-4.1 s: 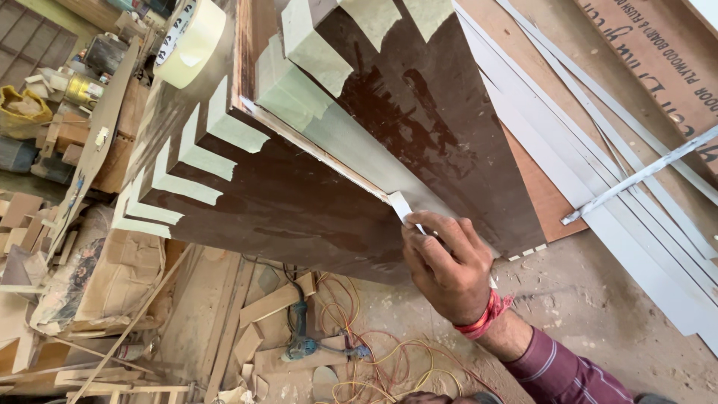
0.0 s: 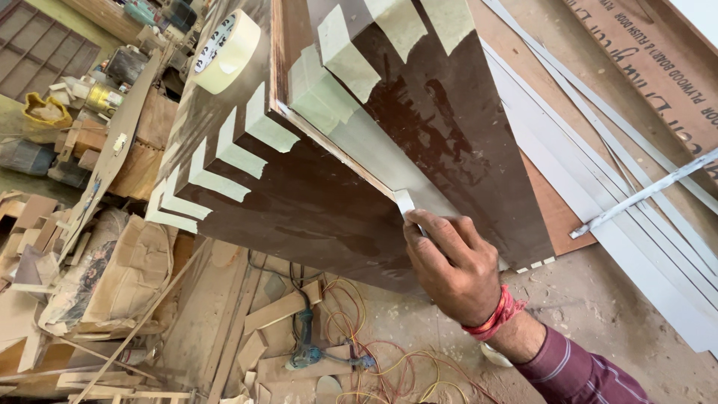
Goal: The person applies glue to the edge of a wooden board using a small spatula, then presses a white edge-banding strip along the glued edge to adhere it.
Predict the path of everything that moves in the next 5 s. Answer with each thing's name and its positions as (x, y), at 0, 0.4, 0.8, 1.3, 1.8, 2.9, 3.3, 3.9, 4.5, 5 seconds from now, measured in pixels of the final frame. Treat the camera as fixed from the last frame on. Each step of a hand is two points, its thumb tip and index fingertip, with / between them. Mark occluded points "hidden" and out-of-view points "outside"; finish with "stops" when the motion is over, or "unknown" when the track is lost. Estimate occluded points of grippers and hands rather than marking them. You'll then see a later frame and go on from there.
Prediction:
small flat glue spatula: (407, 206) (422, 218) (432, 227) (438, 230) (436, 237) (456, 239) (462, 249) (443, 252) (440, 236) (431, 254)
right hand: (413, 234)/(410, 226) (428, 246)/(423, 237) (441, 257)/(433, 245) (450, 240)/(452, 234) (444, 257)/(446, 250) (458, 250)/(459, 244) (465, 263)/(465, 260) (427, 265)/(432, 260) (446, 254)/(442, 245) (432, 274)/(430, 258)

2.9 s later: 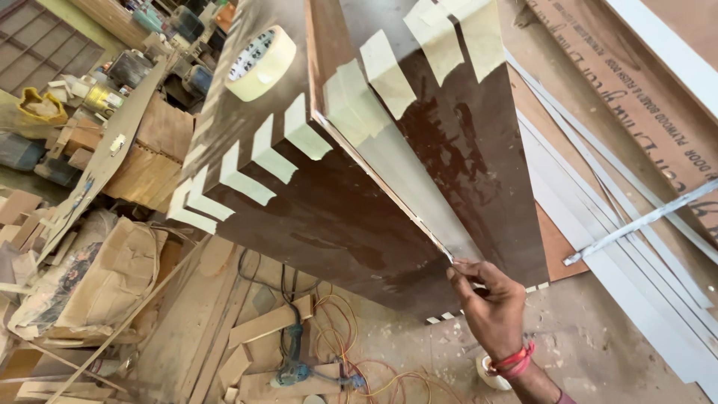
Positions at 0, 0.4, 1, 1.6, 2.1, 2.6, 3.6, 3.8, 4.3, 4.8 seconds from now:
small flat glue spatula: (452, 260) (457, 271) (439, 274) (437, 257) (428, 274) (467, 273) (411, 246) (404, 247) (418, 247) (428, 245)
right hand: (453, 272)/(455, 266) (460, 285)/(459, 282) (422, 285)/(427, 281) (442, 275)/(439, 266) (428, 294)/(426, 278) (471, 291)/(467, 275) (419, 269)/(423, 250) (413, 271)/(418, 250) (433, 264)/(435, 251) (439, 254)/(441, 246)

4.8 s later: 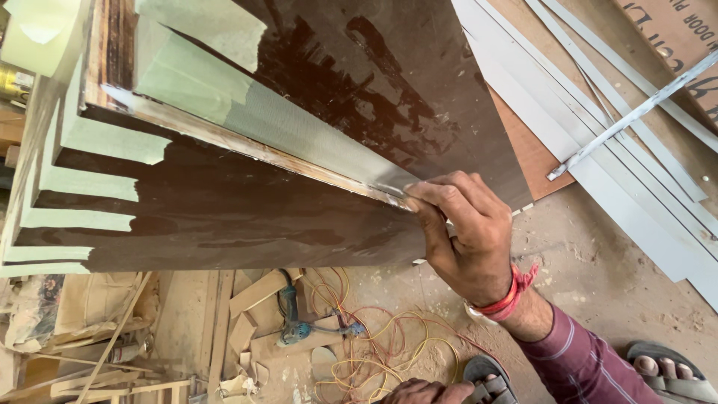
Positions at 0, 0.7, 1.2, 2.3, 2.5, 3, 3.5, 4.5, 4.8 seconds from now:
small flat glue spatula: (397, 192) (399, 206) (396, 205) (417, 214) (427, 218) (419, 215) (362, 199) (425, 209) (429, 213)
left hand: outside/(462, 386) outside/(464, 385) outside/(465, 387) outside/(466, 395) outside/(467, 396) outside/(465, 397) outside/(459, 399) outside/(472, 403) outside
right hand: (410, 199)/(411, 190) (421, 223)/(414, 213) (414, 224)/(411, 218) (430, 233)/(424, 224) (440, 232)/(439, 225) (430, 231)/(431, 222) (373, 222)/(375, 205) (440, 226)/(441, 213) (445, 224)/(443, 214)

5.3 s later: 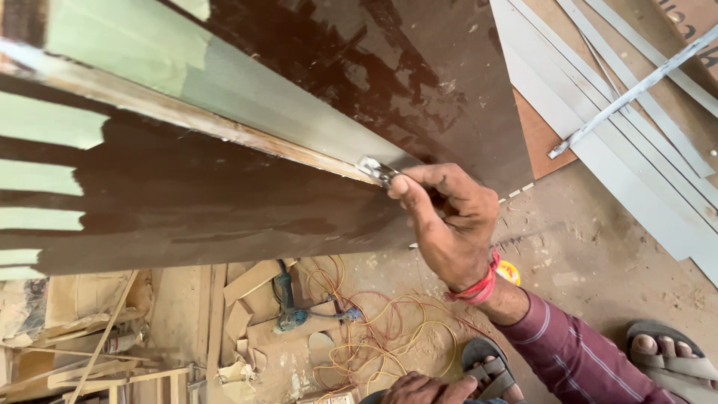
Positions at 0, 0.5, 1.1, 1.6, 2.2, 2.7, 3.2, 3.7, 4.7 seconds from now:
small flat glue spatula: (380, 173) (344, 131) (460, 162) (411, 202) (430, 220) (406, 220) (409, 218) (423, 219) (355, 199)
left hand: (454, 401)/(466, 378) (458, 380)/(462, 362) (446, 374)/(462, 348) outside/(423, 371) outside/(433, 381) outside/(434, 390) outside/(438, 390) outside/(437, 386) outside/(434, 383)
right hand: (404, 180)/(401, 177) (384, 150)/(380, 132) (479, 184)/(481, 173) (419, 221)/(424, 220) (435, 237)/(438, 232) (414, 240)/(411, 223) (421, 237)/(417, 224) (430, 230)/(427, 219) (366, 227)/(366, 209)

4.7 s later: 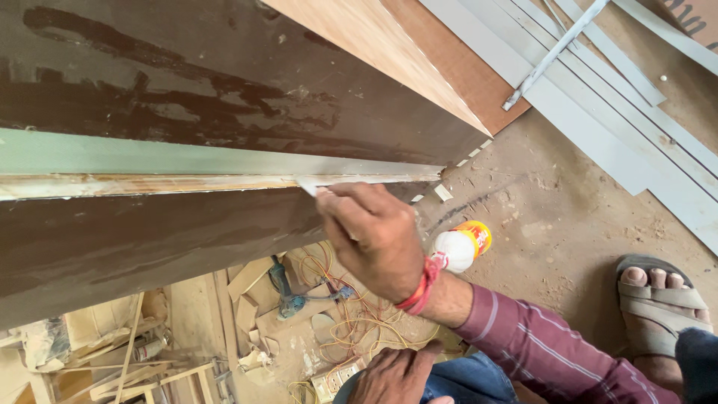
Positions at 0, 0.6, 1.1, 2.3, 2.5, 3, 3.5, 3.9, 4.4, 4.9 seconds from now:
small flat glue spatula: (311, 189) (350, 187) (301, 191) (403, 187) (388, 190) (270, 224) (354, 211) (404, 184) (418, 181) (422, 185)
left hand: (450, 399)/(433, 340) (450, 402)/(434, 342) (448, 403)/(431, 341) outside/(432, 342) outside/(434, 342) outside/(425, 341) outside/(446, 346) outside/(462, 350) outside/(463, 356) outside/(461, 356)
right hand: (328, 213)/(323, 196) (364, 201)/(360, 190) (335, 215)/(314, 191) (408, 200)/(410, 197) (392, 205)/(396, 199) (303, 247)/(299, 231) (375, 216)/(367, 203) (419, 192)/(415, 185) (434, 193)/(432, 188) (431, 199)/(428, 190)

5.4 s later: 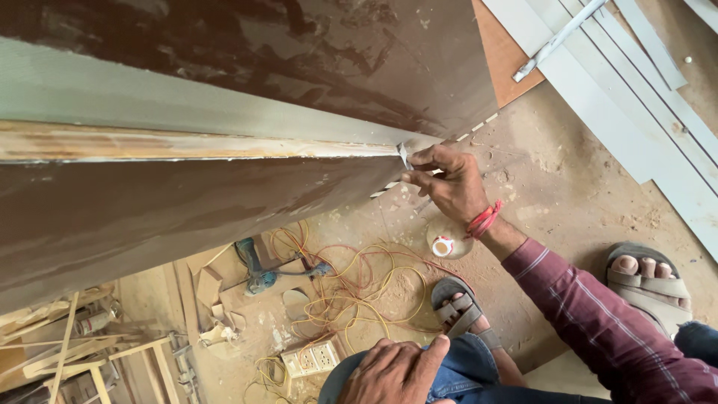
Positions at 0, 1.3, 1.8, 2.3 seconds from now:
small flat glue spatula: (405, 158) (418, 166) (423, 164) (419, 182)
left hand: (452, 403)/(439, 338) (425, 373)/(441, 340) (426, 372)/(442, 343) (432, 375)/(449, 344)
right hand: (407, 176)/(410, 164) (425, 186)/(421, 173) (428, 183)/(426, 174) (432, 195)/(431, 195)

